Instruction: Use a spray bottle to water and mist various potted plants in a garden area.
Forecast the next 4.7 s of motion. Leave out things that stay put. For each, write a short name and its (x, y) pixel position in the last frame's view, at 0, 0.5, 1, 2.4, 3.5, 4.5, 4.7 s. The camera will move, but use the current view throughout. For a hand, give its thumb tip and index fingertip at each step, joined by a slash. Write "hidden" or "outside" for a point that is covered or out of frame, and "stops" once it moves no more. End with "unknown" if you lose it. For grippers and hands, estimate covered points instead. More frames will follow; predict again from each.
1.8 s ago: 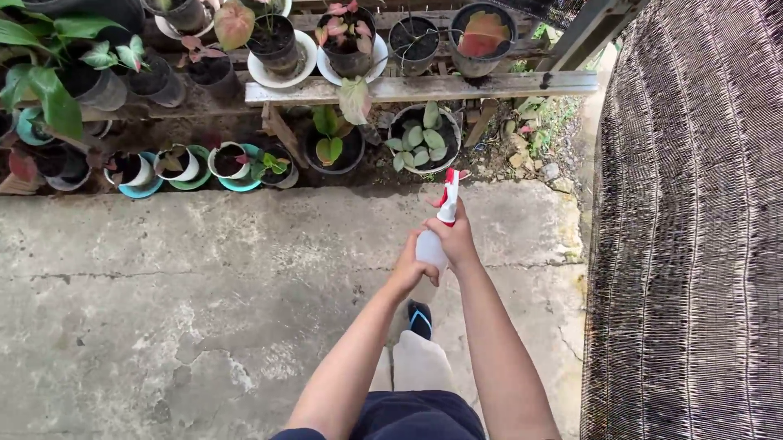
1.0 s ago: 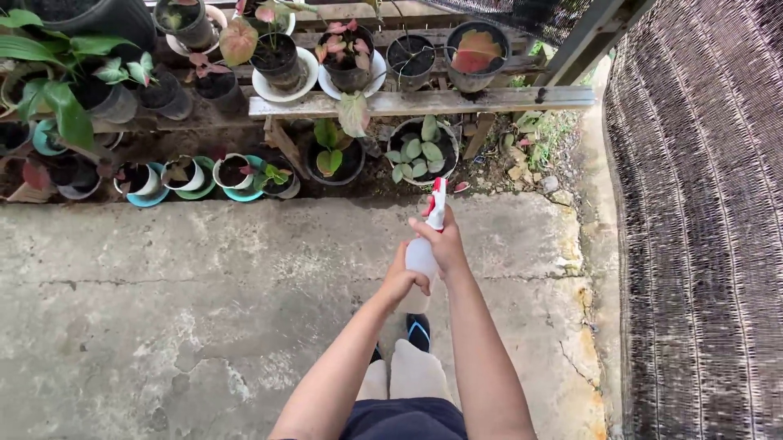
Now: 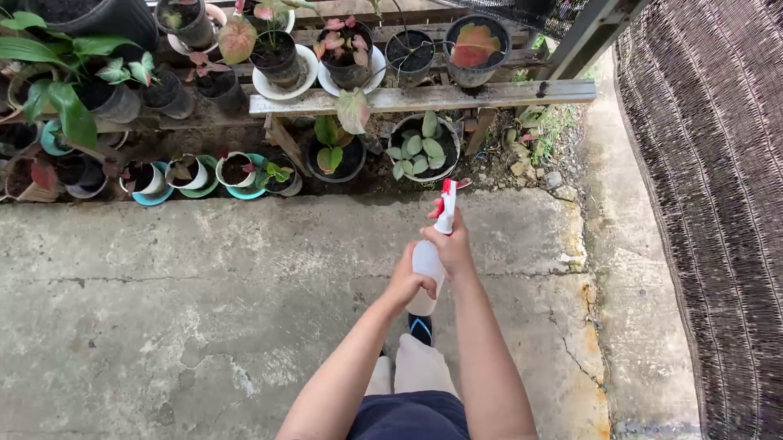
white spray bottle with red trigger: (431, 249) (445, 251) (450, 251) (432, 242) (407, 234) (402, 238) (400, 242)
left hand: (434, 294)/(426, 248) (445, 298)/(441, 251) (450, 299)/(445, 256) (433, 294)/(428, 244) (406, 289)/(405, 240) (405, 290)/(403, 242) (401, 295)/(400, 244)
right hand: (423, 231)/(437, 204) (439, 231)/(452, 206) (441, 225)/(453, 218) (418, 218)/(433, 199) (391, 212)/(405, 192) (384, 215)/(399, 194) (382, 219)/(397, 201)

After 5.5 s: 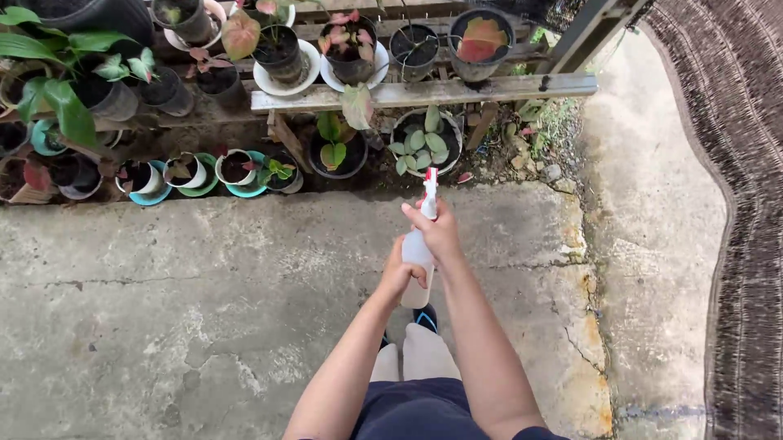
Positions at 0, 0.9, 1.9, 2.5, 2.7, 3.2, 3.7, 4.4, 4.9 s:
white spray bottle with red trigger: (420, 242) (442, 253) (418, 250) (388, 244) (380, 244) (363, 247) (370, 243) (383, 244) (356, 246)
left hand: (420, 290)/(416, 242) (442, 297)/(440, 252) (422, 295)/(416, 249) (393, 288)/(387, 242) (386, 291)/(381, 244) (370, 293)/(366, 245) (379, 291)/(370, 242) (395, 292)/(383, 243) (369, 292)/(355, 244)
right hand: (403, 208)/(417, 207) (429, 220)/(444, 211) (402, 219)/(417, 211) (370, 214)/(384, 201) (362, 216)/(377, 202) (343, 218)/(358, 204) (347, 216)/(362, 201) (360, 216)/(372, 202) (333, 218)/(345, 205)

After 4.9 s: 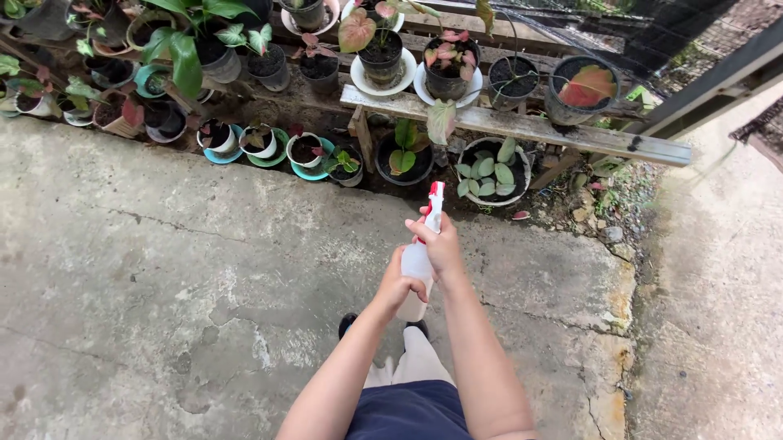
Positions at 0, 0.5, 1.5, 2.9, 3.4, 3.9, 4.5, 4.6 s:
white spray bottle with red trigger: (418, 255) (404, 255) (395, 259) (396, 239) (387, 234) (381, 235) (375, 234) (375, 232)
left hand: (420, 303)/(416, 252) (408, 302)/(404, 253) (402, 304)/(398, 260) (399, 287)/(398, 240) (389, 280)/(387, 236) (381, 280)/(381, 234) stops
right hand: (405, 223)/(418, 212) (387, 224)/(402, 220) (373, 226)/(389, 223) (377, 206)/(394, 200) (366, 200)/(382, 193) (359, 201)/(377, 193) stops

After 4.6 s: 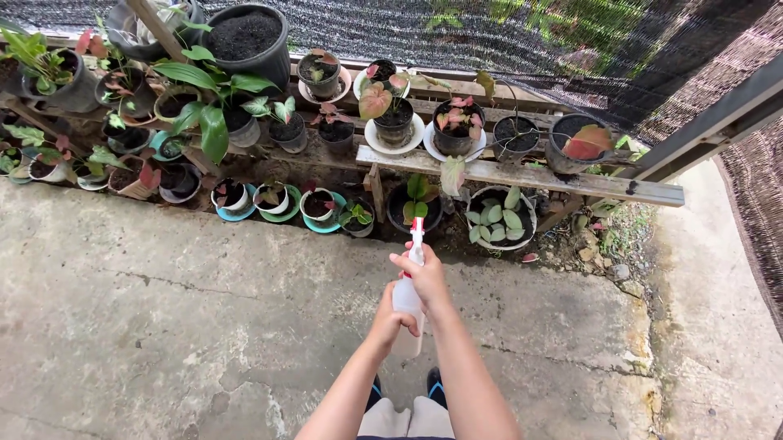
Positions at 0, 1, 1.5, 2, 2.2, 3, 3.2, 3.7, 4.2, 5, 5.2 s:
white spray bottle with red trigger: (407, 290) (397, 289) (382, 291) (370, 304) (366, 308) (358, 314) (359, 314) (358, 311) (363, 312) (376, 297) (377, 292)
left hand: (411, 341)/(408, 290) (399, 338)/(397, 288) (386, 341)/(384, 291) (374, 351)/(373, 305) (370, 353)/(370, 306) (368, 354)/(360, 313) (369, 355)/(359, 313) (373, 351)/(361, 310) (377, 351)/(365, 308) (387, 340)/(376, 296) (389, 337)/(380, 292)
right hand: (389, 258)/(404, 248) (379, 256)/(395, 247) (364, 259)/(380, 250) (355, 271)/(372, 263) (351, 274)/(368, 267) (338, 283)/(351, 277) (338, 285)/(352, 275) (333, 280)/(346, 283) (340, 282)/(353, 275) (354, 267)/(367, 259) (357, 262)/(369, 254)

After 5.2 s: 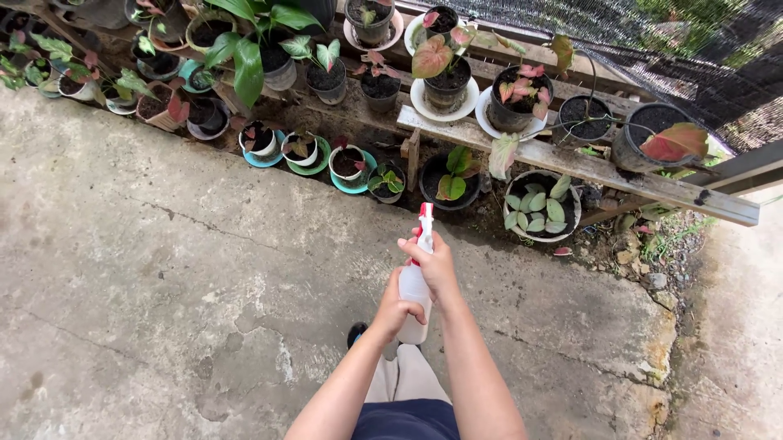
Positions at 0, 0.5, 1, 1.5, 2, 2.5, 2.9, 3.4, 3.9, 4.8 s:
white spray bottle with red trigger: (414, 276) (415, 270) (416, 266) (416, 262) (414, 259) (415, 254) (413, 249) (410, 244) (407, 243) (396, 244)
left hand: (420, 324)/(415, 275) (421, 316)/(414, 267) (420, 314)/(415, 263) (421, 310)/(416, 261) (416, 306)/(412, 259) (418, 298)/(413, 247) (415, 296)/(410, 240) (411, 290)/(409, 234) (408, 289)/(405, 232) (398, 293)/(398, 234)
right hand: (398, 243)/(410, 234) (400, 234)/(413, 225) (402, 231)/(415, 221) (402, 226)/(415, 217) (403, 226)/(413, 217) (402, 222)/(413, 212) (399, 220)/(411, 202) (395, 216)/(408, 195) (391, 216)/(406, 193) (379, 219)/(394, 195)

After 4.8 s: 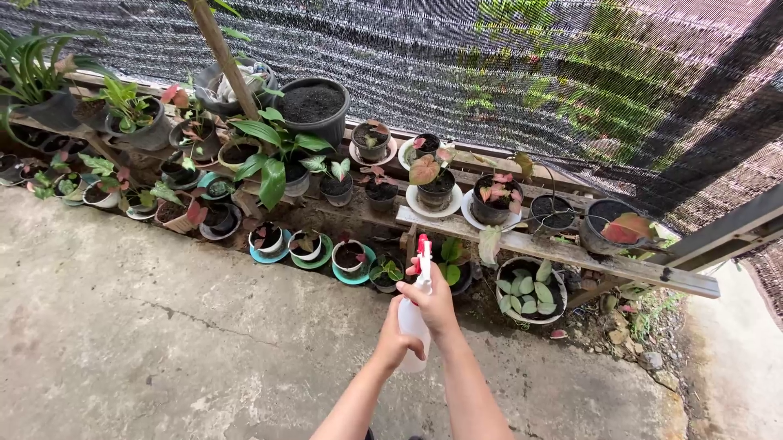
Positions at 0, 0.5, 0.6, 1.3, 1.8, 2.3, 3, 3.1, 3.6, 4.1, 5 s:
white spray bottle with red trigger: (414, 308) (402, 315) (400, 315) (397, 307) (394, 320) (377, 330) (361, 328) (359, 327) (358, 324) (376, 312) (334, 281)
left hand: (418, 354)/(413, 300) (407, 360)/(403, 302) (403, 359)/(400, 301) (402, 360)/(398, 296) (400, 364)/(394, 307) (375, 306)/(366, 275) (364, 300)/(361, 274) (359, 300)/(355, 273) (356, 303)/(351, 271) (374, 289)/(369, 262) (327, 265)/(318, 247)
right hand: (399, 285)/(410, 265) (381, 300)/(392, 276) (373, 312)/(389, 273) (402, 343)/(414, 289) (382, 390)/(415, 314) (378, 395)/(398, 329) (355, 385)/(385, 327) (355, 385)/(389, 327) (360, 379)/(382, 336) (377, 363)/(400, 321) (345, 332)/(366, 284)

